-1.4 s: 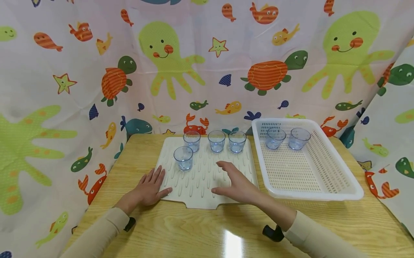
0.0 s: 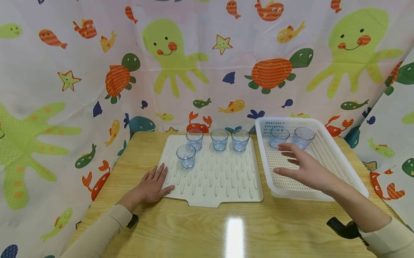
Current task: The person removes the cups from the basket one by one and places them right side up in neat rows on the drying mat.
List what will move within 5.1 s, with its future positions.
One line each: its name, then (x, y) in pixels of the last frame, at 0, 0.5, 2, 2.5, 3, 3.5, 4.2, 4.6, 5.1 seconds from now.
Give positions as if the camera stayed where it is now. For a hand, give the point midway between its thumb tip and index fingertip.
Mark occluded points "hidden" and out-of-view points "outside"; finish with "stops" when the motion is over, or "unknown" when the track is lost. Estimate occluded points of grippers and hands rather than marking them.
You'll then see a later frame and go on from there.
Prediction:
clear blue cup: (279, 138) (279, 138) (279, 138) (274, 138) (274, 139) (274, 137) (274, 130) (274, 131) (272, 135)
right hand: (275, 157) (288, 142) (277, 138) (278, 134) (276, 133) (276, 132) (278, 128) (278, 129) (276, 133)

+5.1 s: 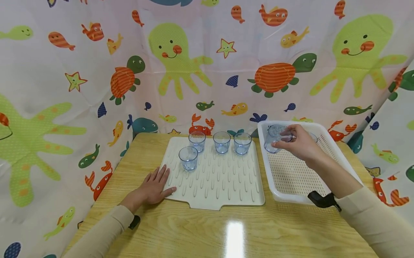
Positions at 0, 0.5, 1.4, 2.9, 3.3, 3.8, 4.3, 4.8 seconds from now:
clear blue cup: (275, 138) (270, 144) (245, 154) (217, 157) (213, 159) stops
right hand: (278, 136) (273, 143) (247, 150) (219, 155) (215, 156) (215, 155) (219, 157) (225, 166)

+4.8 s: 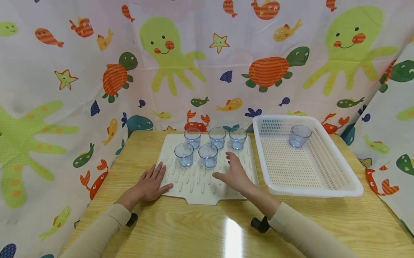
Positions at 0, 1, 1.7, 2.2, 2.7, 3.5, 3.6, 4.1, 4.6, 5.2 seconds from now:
clear blue cup: (299, 135) (299, 135) (299, 135) (299, 135) (299, 136) (295, 136) (295, 136) (292, 129) stops
right hand: (221, 162) (248, 174) (292, 140) (304, 139) (301, 137) (297, 131) (297, 131) (293, 123) (296, 120) (294, 123)

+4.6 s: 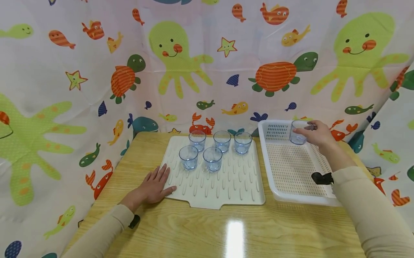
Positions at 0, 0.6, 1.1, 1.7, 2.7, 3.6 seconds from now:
clear blue cup: (299, 132) (299, 135) (295, 139) (285, 145) (249, 153) hidden
right hand: (302, 125) (301, 128) (293, 133) (283, 139) (250, 148) unknown

